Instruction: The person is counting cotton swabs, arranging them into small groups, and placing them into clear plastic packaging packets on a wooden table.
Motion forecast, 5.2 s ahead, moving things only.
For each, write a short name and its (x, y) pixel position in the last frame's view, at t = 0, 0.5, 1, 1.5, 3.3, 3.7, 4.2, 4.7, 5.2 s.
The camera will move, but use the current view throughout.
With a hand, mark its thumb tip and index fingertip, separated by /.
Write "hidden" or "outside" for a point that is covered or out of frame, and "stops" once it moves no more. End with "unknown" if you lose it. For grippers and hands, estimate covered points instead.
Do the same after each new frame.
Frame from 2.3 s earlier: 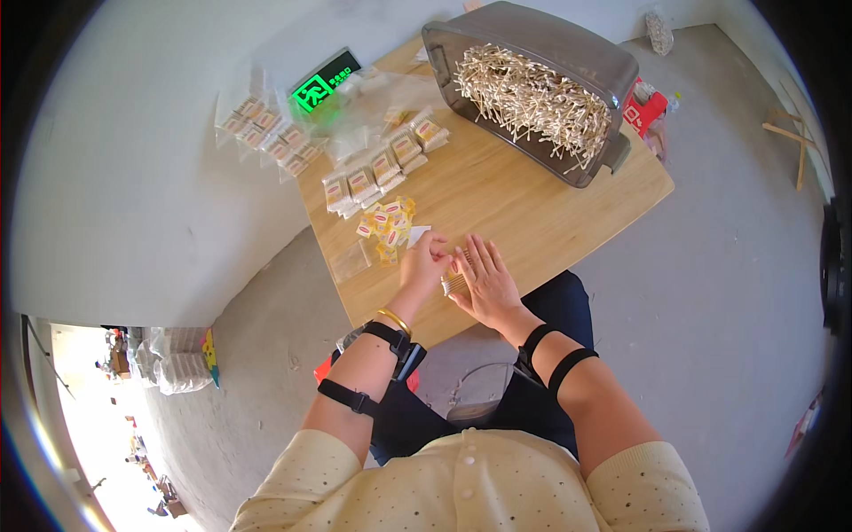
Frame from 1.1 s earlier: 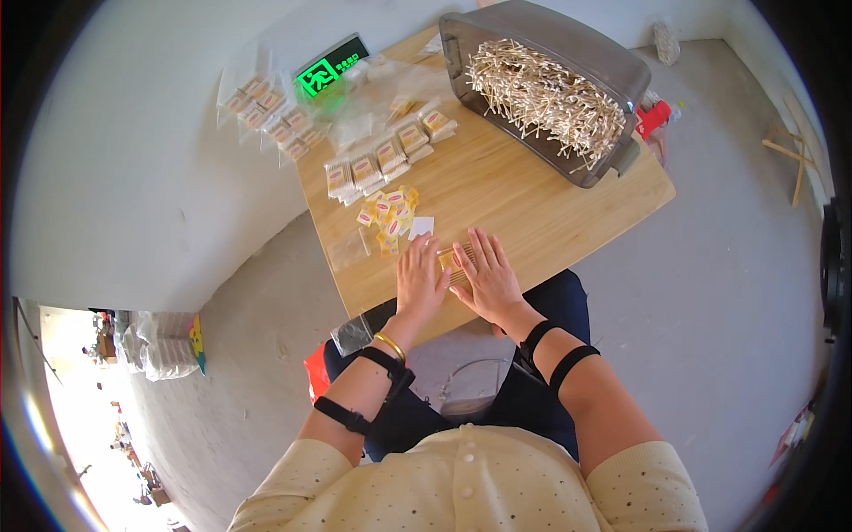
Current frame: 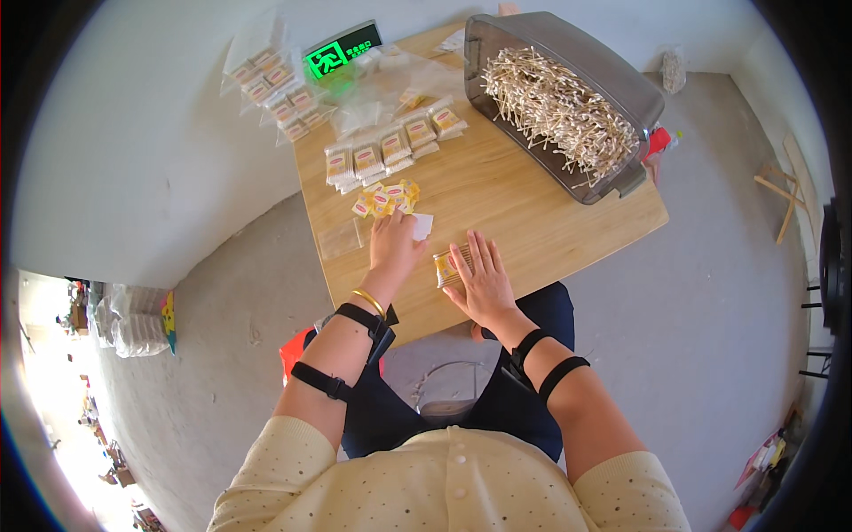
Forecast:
bundle of cotton swabs with yellow label: (453, 266) (454, 266) (455, 266) hidden (363, 315) (354, 321) (349, 322) (341, 326) (341, 325)
left hand: (422, 240)/(414, 221) (421, 242)/(421, 229) (407, 231)/(403, 224) (427, 262)/(419, 239) (356, 315)/(353, 319) (344, 315)/(325, 306) (359, 321)/(353, 312) (362, 319)/(356, 314) (333, 309)/(351, 313)

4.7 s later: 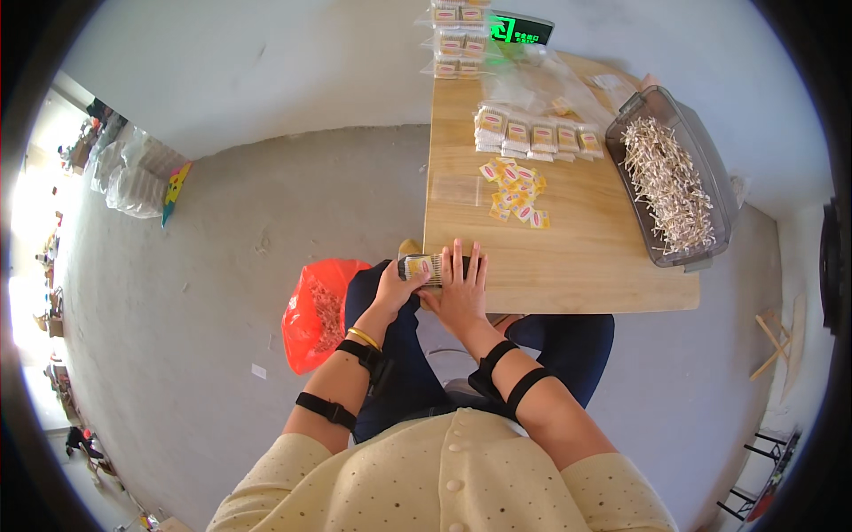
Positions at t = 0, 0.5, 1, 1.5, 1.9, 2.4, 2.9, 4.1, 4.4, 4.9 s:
handful of loose cotton swabs: hidden hidden hidden hidden hidden (682, 195) (591, 229) stops
left hand: (428, 273)/(419, 265) (404, 250)/(415, 262) (402, 245)/(414, 259) (407, 245)/(393, 231) (517, 291)/(522, 257) (511, 294)/(520, 264) (511, 290)/(520, 262) (516, 214)/(514, 210) (520, 226)/(518, 225) (526, 280)/(531, 275)

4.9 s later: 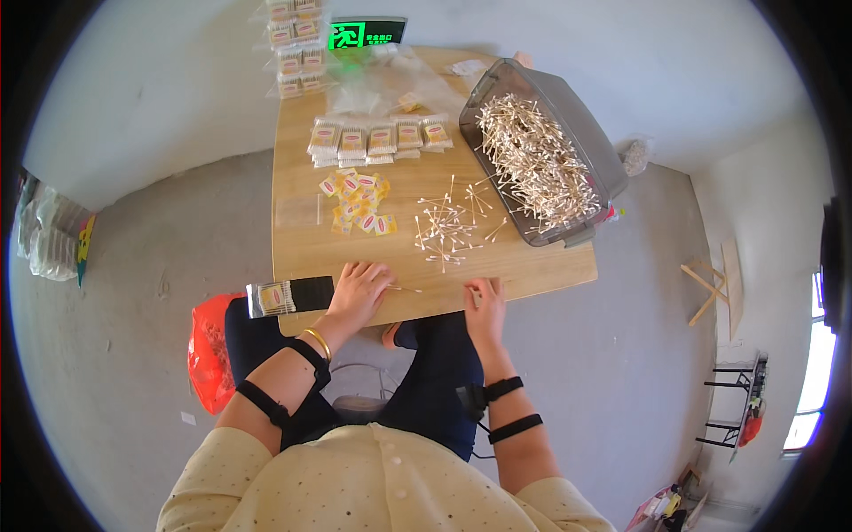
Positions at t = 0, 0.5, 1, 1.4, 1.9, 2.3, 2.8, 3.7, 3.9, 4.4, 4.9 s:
single cotton swab: hidden hidden hidden hidden (340, 324) (340, 324) (340, 324) (185, 246) (163, 279) (228, 373) (253, 387)
small row of cotton swabs: (405, 289) (379, 290) stops
left hand: (386, 288)/(389, 282) (360, 286)/(349, 276) (313, 330)/(303, 326) (341, 370)/(342, 364) (365, 376)/(363, 378) (371, 344)/(379, 354) (359, 344)/(365, 351) (192, 244)/(190, 242) (178, 269)/(175, 263) (246, 349)/(242, 341) (255, 348)/(256, 336)
right hand: (464, 290)/(467, 285) (473, 297)/(475, 295) (451, 315)/(454, 311) (436, 318)/(443, 317) (497, 345)/(501, 334) (558, 360)/(572, 343) (562, 375)/(569, 370) (475, 335)/(479, 323) (430, 331)/(439, 329) (251, 377)/(267, 372) (313, 411)/(328, 400)

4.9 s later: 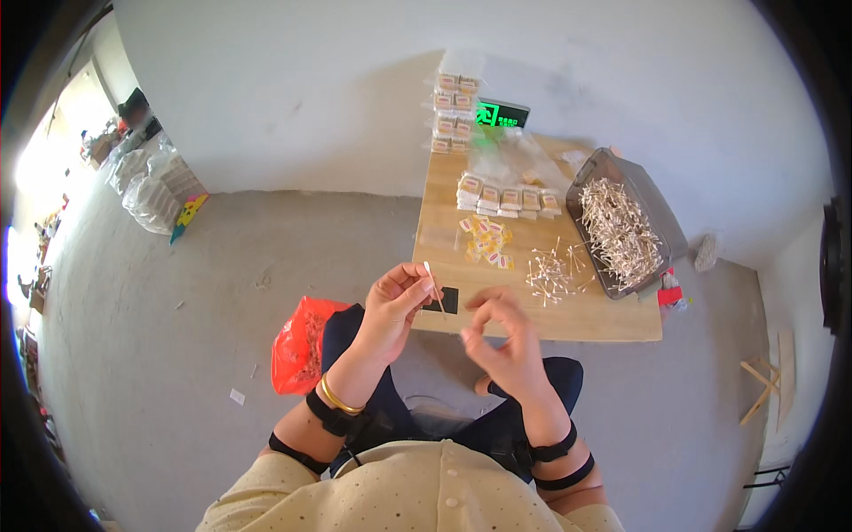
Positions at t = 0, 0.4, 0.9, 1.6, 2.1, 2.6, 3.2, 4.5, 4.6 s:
single cotton swab: (435, 289) (441, 291) (444, 291) (455, 296) (472, 336) hidden hidden hidden hidden
left hand: (427, 281)/(430, 275) (437, 284)/(437, 278) (437, 283)/(436, 276) (447, 289)/(443, 268) (467, 337)/(462, 326) (479, 325)/(484, 305) (456, 266)/(460, 242) (485, 333)/(494, 306) (485, 332)/(494, 305)
right hand: (457, 338)/(472, 330) (459, 340)/(475, 336) (460, 340)/(470, 325) (472, 337)/(482, 320) (475, 347)/(475, 347) (526, 319)/(530, 317) (529, 286)/(533, 286) (546, 306)/(552, 302) (547, 306)/(552, 302)

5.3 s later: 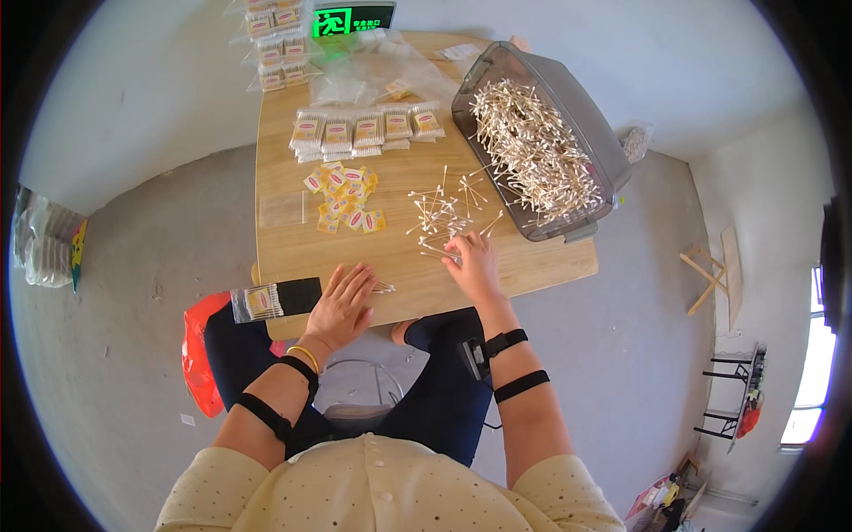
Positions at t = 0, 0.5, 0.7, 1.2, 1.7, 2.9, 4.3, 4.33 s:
right hand: (448, 259)/(451, 251) (444, 259)/(447, 257) (445, 259)/(446, 260) (389, 276)/(390, 271) (434, 254)/(436, 248) (449, 261)/(455, 260) (443, 246)/(446, 242) (449, 245)/(452, 241)

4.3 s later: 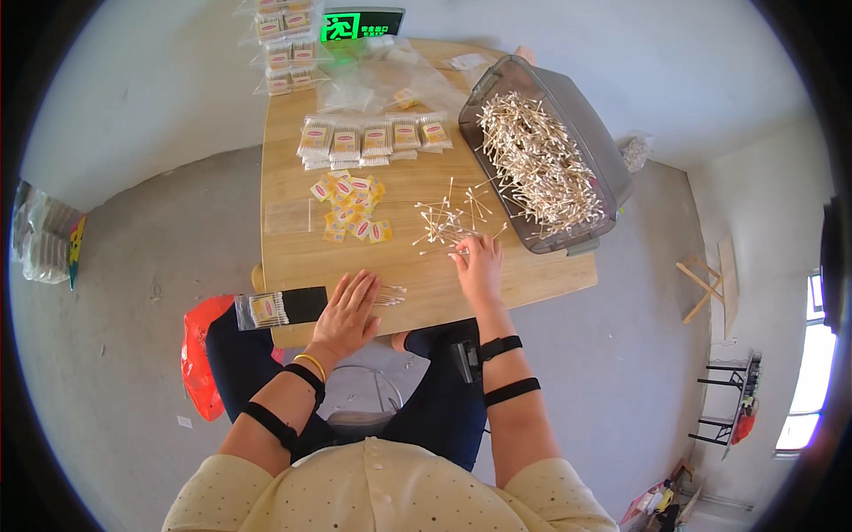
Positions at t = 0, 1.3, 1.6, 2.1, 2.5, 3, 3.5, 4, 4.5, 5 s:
small row of cotton swabs: (387, 294) (391, 289) (391, 288) (386, 285) (392, 289) (390, 282) (388, 277) (380, 286) (375, 284) (381, 287)
left hand: (376, 320)/(378, 279) (378, 321)/(381, 281) (378, 321)/(381, 281) (380, 320)/(381, 279) (387, 318)/(384, 271) (396, 303)/(384, 253) (396, 293)/(383, 244) (362, 308)/(344, 258) (379, 309)/(359, 258) (368, 318)/(366, 276)
right hand: (454, 256)/(458, 252) (428, 245)/(434, 240) (440, 235)/(446, 232) (401, 271)/(401, 264) (430, 289)/(426, 277) (423, 295)/(425, 278) (421, 296)/(423, 277) (396, 309)/(412, 275) (367, 306)/(397, 269) (383, 298)/(394, 266)

